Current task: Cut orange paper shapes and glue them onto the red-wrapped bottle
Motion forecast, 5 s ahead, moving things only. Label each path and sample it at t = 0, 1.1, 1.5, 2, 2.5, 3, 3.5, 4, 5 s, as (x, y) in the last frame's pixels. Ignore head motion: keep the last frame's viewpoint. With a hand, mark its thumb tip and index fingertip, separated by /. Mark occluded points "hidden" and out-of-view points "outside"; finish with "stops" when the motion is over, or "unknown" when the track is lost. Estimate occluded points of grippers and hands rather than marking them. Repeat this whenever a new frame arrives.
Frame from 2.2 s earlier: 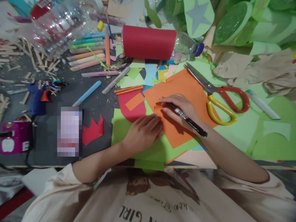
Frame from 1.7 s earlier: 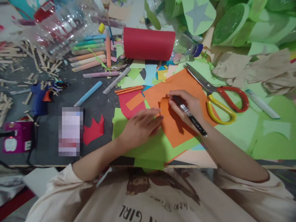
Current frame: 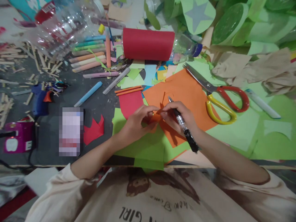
black pen: (184, 126) (203, 112) (185, 108) (183, 113) (179, 112) (177, 117) (176, 117) (176, 117) (179, 113)
small orange paper piece: (168, 102) (168, 102) (167, 102) (165, 106) stops
small orange paper strip: (155, 115) (156, 113) (154, 111) (154, 108) stops
left hand: (155, 121)/(159, 112) (160, 127)/(160, 124) (157, 122)/(158, 119) (154, 120)/(157, 116) (150, 118)/(156, 115) (150, 118)/(157, 116) (150, 119)/(157, 116) (150, 119)/(157, 116) (156, 121)/(159, 115)
right hand: (163, 115)/(163, 114) (185, 99)/(173, 98) (167, 101)/(168, 93) (164, 108)/(162, 101) (165, 107)/(162, 99) (162, 111)/(158, 108) (162, 111)/(157, 107) (162, 111)/(157, 106) (164, 107)/(162, 97)

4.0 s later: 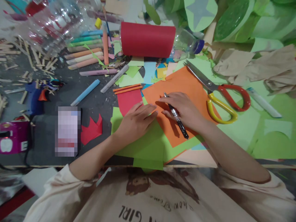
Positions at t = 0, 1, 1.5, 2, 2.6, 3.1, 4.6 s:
black pen: (176, 116) (180, 112) (177, 113) (177, 113) (175, 114) (193, 108) (188, 82)
left hand: (149, 119)/(157, 115) (155, 121)/(158, 115) (156, 121)/(159, 114) (155, 120)/(159, 114) (155, 120)/(159, 113) (155, 121)/(159, 113) (157, 123)/(160, 113)
right hand: (162, 110)/(156, 105) (164, 106)/(162, 96) (163, 108)/(161, 99) (163, 109)/(159, 100) (161, 110)/(158, 103) (172, 97)/(168, 95) (160, 89)/(172, 98)

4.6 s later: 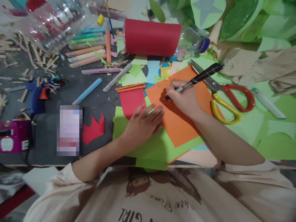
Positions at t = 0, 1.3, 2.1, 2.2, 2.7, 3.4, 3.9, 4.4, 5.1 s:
black pen: (193, 81) (186, 93) (186, 92) (188, 90) (189, 90) (196, 86) (196, 84) (196, 83) (195, 81)
right hand: (164, 88)/(176, 97) (155, 94)/(165, 102) (157, 92)/(167, 101) (159, 90)/(170, 98) (158, 89)/(169, 98) (164, 87)/(176, 96) stops

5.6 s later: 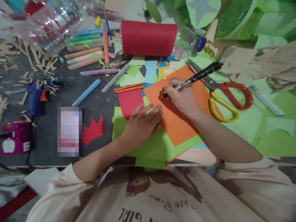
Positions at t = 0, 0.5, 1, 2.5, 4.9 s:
black pen: (192, 80) (201, 82) (186, 97) (184, 99) (184, 99)
small orange paper piece: (165, 105) (165, 105) (165, 105) (159, 111) (146, 112)
small orange paper strip: (156, 103) (156, 103) (156, 103) (157, 112) (146, 112)
left hand: (158, 123)/(162, 112) (157, 123)/(161, 112) (157, 122)/(161, 112) (162, 116)/(159, 111) (148, 111)/(149, 123)
right hand: (165, 88)/(174, 95) (171, 75)/(170, 87) (186, 88)/(174, 86) (163, 107)/(168, 105) unknown

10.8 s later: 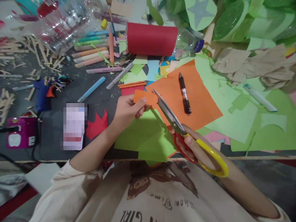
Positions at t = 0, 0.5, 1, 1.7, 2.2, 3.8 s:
scissors with red and yellow handles: (182, 131) (182, 133) (190, 126) (191, 126) (191, 125) (187, 128)
small orange paper piece: (145, 99) (145, 96) (151, 101) (151, 102) (136, 92) (144, 92)
small orange paper strip: (144, 99) (144, 97) (135, 95) (137, 88) stops
left hand: (149, 99)/(140, 114) (146, 98)/(139, 111) (134, 95)/(131, 98) (152, 107)/(154, 103) (138, 91)/(137, 92) (148, 94)/(138, 97)
right hand: (180, 138)/(178, 145) (181, 139)/(179, 147) (193, 130)/(185, 138) (194, 128)/(186, 137) (193, 128)/(186, 136) (189, 139)/(176, 138)

